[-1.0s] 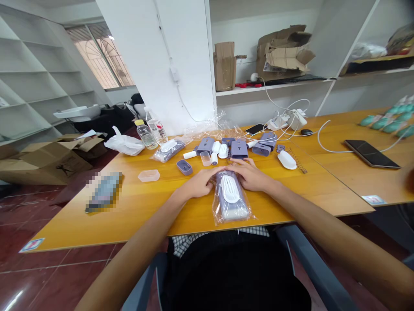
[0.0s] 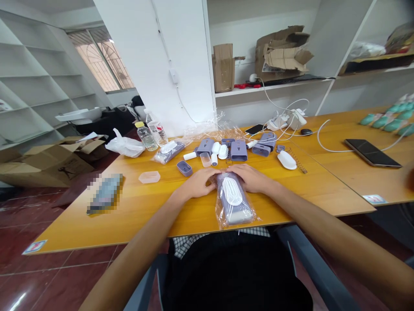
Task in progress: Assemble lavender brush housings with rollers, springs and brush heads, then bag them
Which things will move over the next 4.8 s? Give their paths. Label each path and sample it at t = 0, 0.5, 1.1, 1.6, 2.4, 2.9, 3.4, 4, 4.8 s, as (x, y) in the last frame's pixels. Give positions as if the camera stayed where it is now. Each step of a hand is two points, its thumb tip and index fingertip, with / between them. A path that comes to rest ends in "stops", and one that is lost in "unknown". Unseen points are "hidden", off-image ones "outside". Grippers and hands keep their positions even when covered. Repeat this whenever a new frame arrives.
bagged lavender brush: (234, 200) (232, 199) (231, 197) (231, 197) (230, 197) (230, 197) (227, 198) (227, 198) (226, 191)
left hand: (215, 185)/(223, 174) (213, 180)/(219, 179) (211, 179)/(219, 177) (210, 178)/(214, 180) (202, 178)/(214, 178) (207, 182)/(220, 171) unknown
right hand: (235, 181)/(224, 173) (239, 178)/(227, 173) (241, 172)/(234, 175) (242, 172)/(235, 175) (245, 175)/(234, 175) (242, 175)/(232, 172) (241, 178)/(224, 173) (248, 174)/(235, 177) (257, 182)/(241, 172)

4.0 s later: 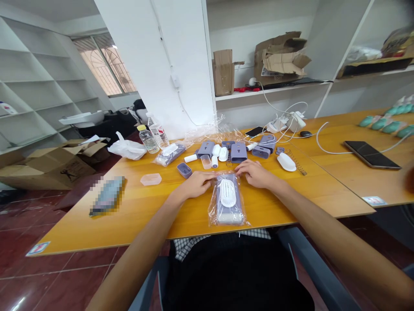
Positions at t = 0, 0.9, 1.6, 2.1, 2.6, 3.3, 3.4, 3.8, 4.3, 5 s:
bagged lavender brush: (228, 200) (227, 192) (230, 179) (228, 180) (228, 180) (228, 180) (228, 180) (224, 182) (207, 202) (178, 151)
left hand: (210, 182)/(222, 176) (210, 173)/(215, 163) (217, 196)/(225, 179) (192, 204)/(193, 189) (193, 205)/(194, 190) (194, 205)/(194, 190) (193, 205)/(194, 190) (193, 206)/(195, 187) (201, 219)/(203, 191) (178, 165)/(172, 143)
right hand: (248, 176)/(236, 179) (258, 184)/(242, 174) (257, 191)/(254, 188) (266, 192)/(265, 178) (268, 194)/(263, 181) (268, 194)/(262, 179) (264, 192)/(259, 174) (236, 206)/(226, 187) (233, 230)/(217, 214) (240, 198)/(235, 187)

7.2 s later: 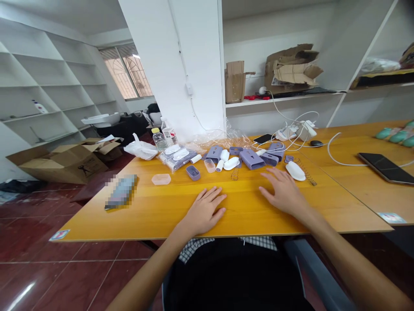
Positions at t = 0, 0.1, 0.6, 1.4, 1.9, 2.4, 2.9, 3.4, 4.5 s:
lavender brush housing: (251, 158) (251, 158) (249, 161) (238, 188) (238, 189) (237, 189) (242, 185) stops
clear pinkish plastic cap: hidden hidden hidden hidden hidden (258, 189) (267, 180) (258, 170) (258, 170)
right hand: (260, 185)/(259, 174) (262, 177)/(261, 165) (255, 172)/(247, 162) (243, 196)/(235, 182) (246, 198)/(240, 180) (257, 195)/(252, 182) (268, 187)/(274, 187) (260, 192)/(257, 190) (260, 195)/(255, 177)

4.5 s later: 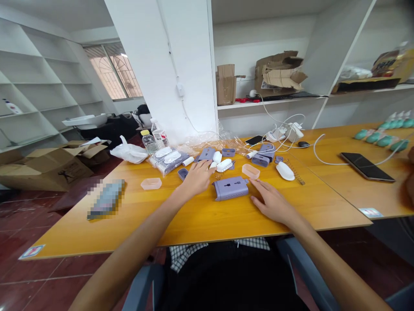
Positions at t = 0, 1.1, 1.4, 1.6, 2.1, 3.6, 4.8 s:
lavender brush housing: (231, 188) (231, 194) (229, 194) (234, 193) (234, 193) (236, 197) (236, 198)
white roller: (213, 166) (201, 194) (204, 196) (210, 197) (213, 196) (215, 201) (215, 202)
left hand: (206, 178)/(216, 170) (203, 202)/(212, 199) (207, 205)/(214, 201) (213, 208)/(217, 204) (211, 208)/(221, 200) (217, 212)/(212, 205) (219, 214)/(213, 204)
right hand: (253, 197)/(248, 180) (242, 201)/(233, 181) (234, 205)/(224, 182) (234, 204)/(229, 181) (235, 204)/(231, 183) (237, 208)/(232, 186) (236, 209)/(231, 187)

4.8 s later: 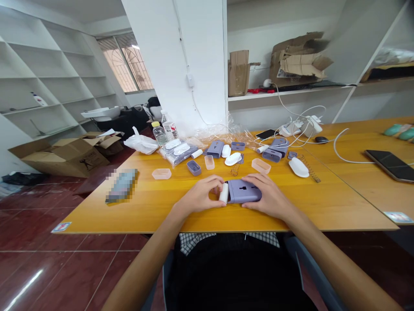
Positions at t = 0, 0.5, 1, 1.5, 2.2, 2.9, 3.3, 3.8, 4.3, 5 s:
left hand: (227, 206)/(221, 196) (226, 205)/(220, 195) (226, 210)/(222, 196) (223, 208)/(225, 194) (225, 202)/(229, 193) stops

